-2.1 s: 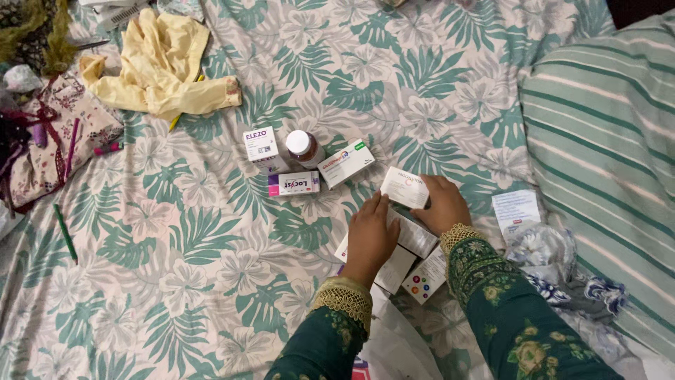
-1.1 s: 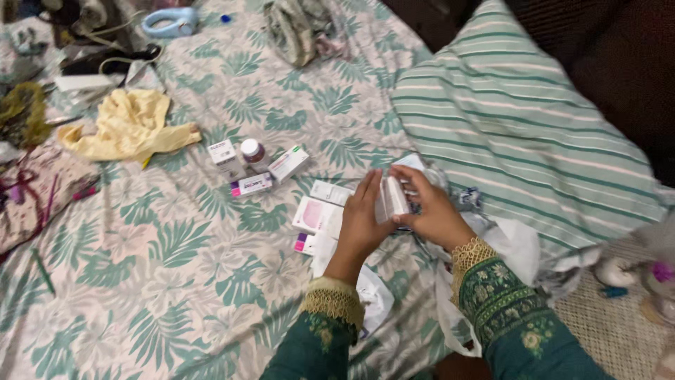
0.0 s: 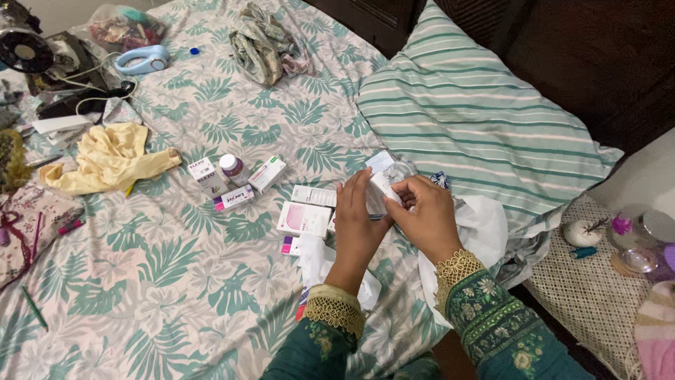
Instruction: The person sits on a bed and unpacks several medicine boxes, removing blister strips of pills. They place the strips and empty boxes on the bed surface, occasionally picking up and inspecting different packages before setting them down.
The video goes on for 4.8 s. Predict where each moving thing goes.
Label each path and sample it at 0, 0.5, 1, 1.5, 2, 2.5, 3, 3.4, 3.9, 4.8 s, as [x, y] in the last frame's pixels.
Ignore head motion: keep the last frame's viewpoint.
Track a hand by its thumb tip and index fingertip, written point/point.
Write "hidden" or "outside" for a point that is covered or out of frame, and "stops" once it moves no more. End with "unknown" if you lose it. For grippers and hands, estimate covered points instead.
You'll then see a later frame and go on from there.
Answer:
white medicine box with pink and yellow stripes: [385, 190] [375, 190] [389, 190] [376, 200] [379, 198] [359, 177] [369, 184] [372, 190] [381, 202] [362, 212]
left hand: [393, 211]/[368, 169] [385, 223]/[335, 173] [406, 221]/[376, 165] [388, 220]/[369, 177] [390, 217]/[373, 176] [330, 175]/[342, 173] [346, 181]/[356, 174] [346, 181]/[360, 178] [392, 228]/[367, 179] [371, 221]/[355, 215]
right hand: [385, 198]/[393, 189] [402, 185]/[402, 180] [407, 198]/[396, 204] [388, 195]/[387, 187] [390, 194]/[389, 184] [399, 193]/[397, 171] [395, 195]/[397, 177] [393, 201]/[397, 188] [392, 199]/[396, 185] [398, 218]/[411, 196]

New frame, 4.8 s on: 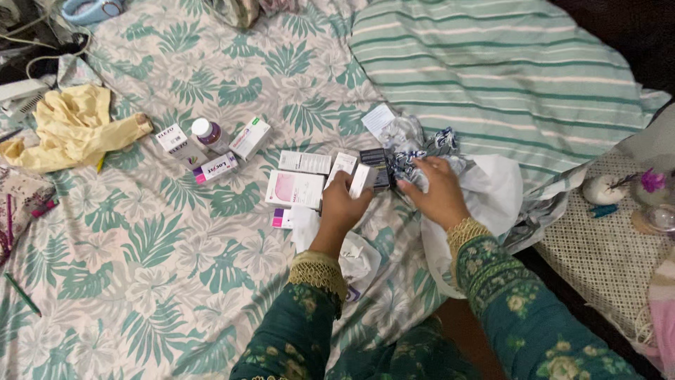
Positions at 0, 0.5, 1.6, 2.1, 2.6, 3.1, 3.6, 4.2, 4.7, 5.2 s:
white medicine box with pink and yellow stripes: [361, 180] [352, 173] [380, 132] [388, 159] [390, 154] [392, 148] [406, 163] [424, 182] [416, 185] [400, 162]
blue and white patterned cloth: [420, 153] [420, 153] [409, 149] [410, 137] [415, 157] [407, 140] [418, 135] [421, 175] [425, 210] [425, 196]
left hand: [370, 190]/[353, 184] [364, 184]/[350, 165] [357, 118]/[389, 117] [374, 143]/[392, 140] [364, 146]/[389, 145] [375, 116]/[388, 120] [391, 113]/[408, 111] [407, 128]/[410, 155] [419, 153]/[400, 151] [420, 179]/[384, 133]
right hand: [400, 186]/[414, 160] [417, 191]/[442, 166] [397, 169]/[383, 154] [385, 148]/[386, 121] [380, 178]/[385, 143] [400, 148]/[405, 122] [403, 157]/[400, 133] [417, 132]/[441, 124] [436, 140]/[443, 165] [444, 139]/[435, 137]

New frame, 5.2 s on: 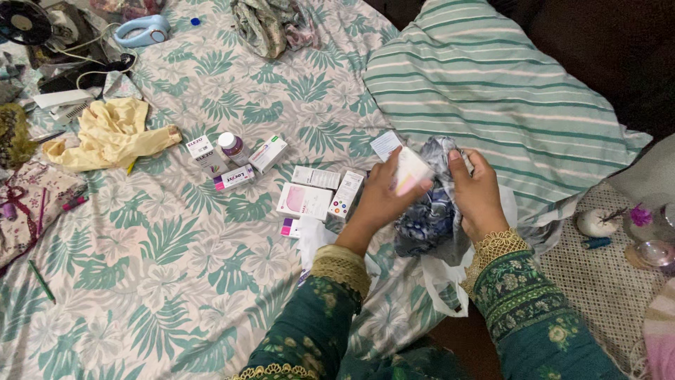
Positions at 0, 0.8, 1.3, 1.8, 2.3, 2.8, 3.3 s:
white medicine box with pink and yellow stripes: [410, 172] [380, 146] [388, 164] [397, 182] [406, 202] [402, 169] [368, 144]
blue and white patterned cloth: [432, 206] [419, 166] [419, 162] [427, 154] [412, 227] [410, 205] [393, 139]
left hand: [428, 188]/[397, 145] [367, 138]/[396, 140] [373, 145]/[401, 138] [370, 149]/[405, 149] [405, 156]/[404, 186] [389, 139]/[385, 173] [342, 134]/[352, 149]
right hand: [452, 153]/[444, 151] [392, 179]/[391, 162] [386, 166]/[393, 134] [389, 179]/[391, 151] [403, 136]/[414, 154] [428, 122]/[426, 152] [400, 137]/[393, 153]

